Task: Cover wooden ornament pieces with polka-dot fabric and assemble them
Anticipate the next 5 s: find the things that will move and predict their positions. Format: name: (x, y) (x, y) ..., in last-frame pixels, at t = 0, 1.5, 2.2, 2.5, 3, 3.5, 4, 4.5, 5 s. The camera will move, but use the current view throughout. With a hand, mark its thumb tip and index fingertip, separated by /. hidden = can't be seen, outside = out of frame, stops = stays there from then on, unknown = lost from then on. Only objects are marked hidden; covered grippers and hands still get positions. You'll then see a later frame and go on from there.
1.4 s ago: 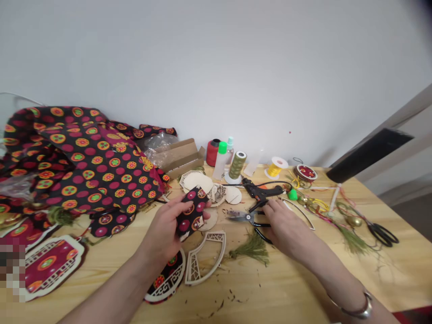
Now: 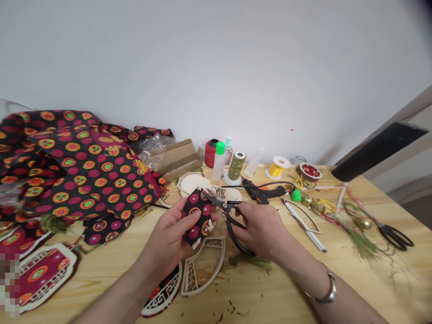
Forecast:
fan-shaped piece covered in polka-dot fabric: (198, 218) (196, 215) (194, 211) (193, 212) (197, 216) (200, 219) (201, 218) (192, 207) (188, 202)
large black scissors: (234, 216) (234, 217) (241, 222) (259, 205) (239, 212) (238, 213) (238, 215) (240, 215) (236, 216)
left hand: (204, 211)/(207, 196) (204, 207)/(206, 196) (198, 206)/(201, 194) (198, 207)/(202, 195) (203, 212)/(207, 200) (206, 214)/(209, 199) (206, 215)/(209, 198) (192, 202)/(196, 191) (188, 199)/(187, 190)
right hand: (231, 222)/(242, 221) (235, 225)/(242, 219) (236, 216)/(237, 241) (267, 205)/(249, 224) (236, 216)/(246, 213) (237, 218)/(247, 216) (232, 221)/(244, 222) (229, 224)/(243, 220) (232, 225)/(237, 212)

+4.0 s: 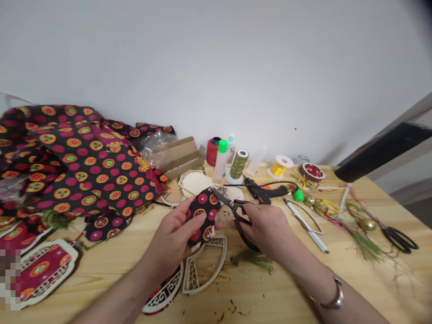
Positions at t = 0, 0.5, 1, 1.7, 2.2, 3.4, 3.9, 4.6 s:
fan-shaped piece covered in polka-dot fabric: (203, 217) (194, 206) (190, 200) (188, 200) (190, 202) (191, 203) (193, 203) (195, 206)
left hand: (209, 214)/(212, 197) (195, 200)/(198, 189) (190, 197)/(189, 188) (194, 198)/(192, 192) (196, 201)/(195, 192) (198, 202)/(197, 194) stops
right hand: (235, 220)/(246, 221) (231, 223)/(245, 219) (234, 224)/(240, 212) (239, 220)/(246, 208) (240, 222)/(248, 211) (238, 221)/(248, 209) (241, 222)/(251, 214) (237, 221)/(250, 219)

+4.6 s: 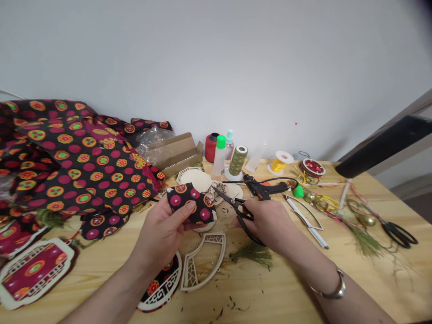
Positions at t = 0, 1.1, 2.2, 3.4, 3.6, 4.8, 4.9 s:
fan-shaped piece covered in polka-dot fabric: (192, 203) (193, 204) (190, 200) (188, 198) (187, 195) (176, 197) (177, 197)
left hand: (197, 202)/(195, 193) (198, 203)/(197, 190) (198, 202)/(197, 192) (194, 200)/(194, 186) (193, 198)/(193, 185) (189, 199)/(185, 181) (189, 200)/(185, 184)
right hand: (236, 218)/(249, 215) (236, 220)/(250, 215) (237, 222)/(250, 212) (233, 225)/(248, 219) (231, 220)/(246, 227) (228, 222)/(245, 215) (229, 222)/(245, 216)

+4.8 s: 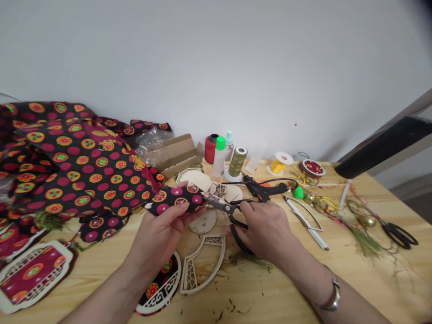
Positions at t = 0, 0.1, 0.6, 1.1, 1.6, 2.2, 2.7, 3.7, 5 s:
fan-shaped piece covered in polka-dot fabric: (175, 199) (176, 199) (177, 199) (176, 199) (177, 199) (164, 194) (170, 208) (151, 271) (149, 267)
large black scissors: (236, 218) (236, 218) (236, 221) (234, 217) (235, 219) (273, 225) (327, 252) (331, 251) (331, 251)
fan-shaped wooden lattice frame: (203, 263) (203, 263) (203, 263) (203, 263) (203, 263) (203, 263) (203, 263) (217, 247) (240, 256)
olive green tassel: (251, 260) (251, 260) (251, 260) (251, 260) (251, 260) (251, 260) (251, 260) hidden (272, 284)
left hand: (188, 201)/(184, 183) (188, 202)/(184, 186) (189, 202)/(187, 190) (189, 200)/(186, 187) (189, 202)/(188, 195) (184, 198)/(180, 191) (184, 210)/(178, 215) (157, 277)/(158, 247) (153, 268)/(153, 246)
right hand: (228, 224)/(244, 216) (229, 224)/(245, 218) (229, 226)/(243, 223) (225, 225)/(239, 214) (226, 223)/(242, 221) (259, 229)/(271, 224) (327, 247)/(333, 247) (234, 257)/(230, 260) (245, 243)/(246, 256)

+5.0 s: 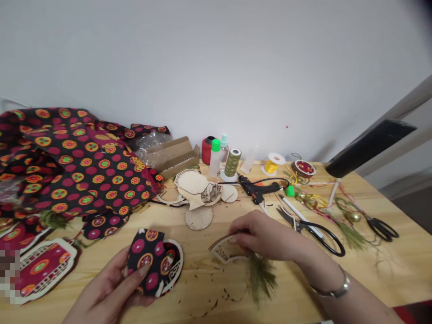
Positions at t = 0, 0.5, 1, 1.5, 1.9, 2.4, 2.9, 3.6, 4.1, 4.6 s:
fan-shaped piece covered in polka-dot fabric: (150, 261) (192, 231) (205, 237) (220, 261) (227, 261) (200, 235) (185, 223) (228, 234) (233, 231) (233, 231)
fan-shaped wooden lattice frame: (233, 248) (233, 232) (233, 232) (233, 232) (233, 232) (234, 231) (230, 232) (244, 221) (235, 230) (235, 230)
olive green tassel: (261, 273) (247, 249) (249, 242) (279, 226) (300, 215) stops
left hand: (154, 261)/(153, 242) (189, 236)/(192, 215) (206, 237)/(204, 217) (216, 255)/(220, 236) (202, 256)/(207, 242) (181, 243)/(183, 238) (164, 235)/(165, 227) (220, 227)/(222, 227) (216, 228)/(221, 218) (210, 237)/(213, 215)
right hand: (238, 237)/(240, 250) (242, 212)/(230, 208) (245, 204)/(244, 222) (270, 210)/(268, 199) (240, 248)/(242, 250) (243, 234)/(241, 211) (238, 244)/(236, 216) (246, 233)/(249, 208) (239, 241)/(239, 218) (238, 241)/(237, 219)

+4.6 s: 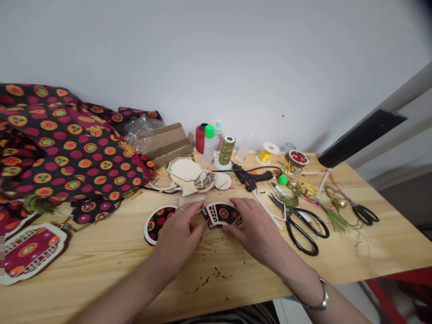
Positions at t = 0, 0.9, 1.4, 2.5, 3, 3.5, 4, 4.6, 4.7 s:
fan-shaped piece covered in polka-dot fabric: (224, 215) (225, 215) (229, 211) (212, 205) (215, 206) (216, 208) stops
fan-shaped wooden lattice frame: (225, 214) (224, 214) (231, 211) (211, 203) (215, 204) (215, 206) (215, 204) (216, 210) (215, 210)
left hand: (202, 221)/(205, 201) (210, 222)/(207, 199) (209, 218)/(204, 199) (209, 205)/(209, 195) (212, 210)/(213, 200) (212, 211)/(213, 202) (209, 213)/(210, 209) (195, 222)/(214, 212) (195, 223)/(213, 213)
right hand: (229, 224)/(229, 204) (230, 227)/(229, 200) (236, 221)/(237, 194) (225, 200)/(224, 207) (227, 202)/(226, 206) (227, 205)/(226, 207) (231, 207)/(230, 207) (238, 200)/(231, 198) (237, 200)/(231, 198)

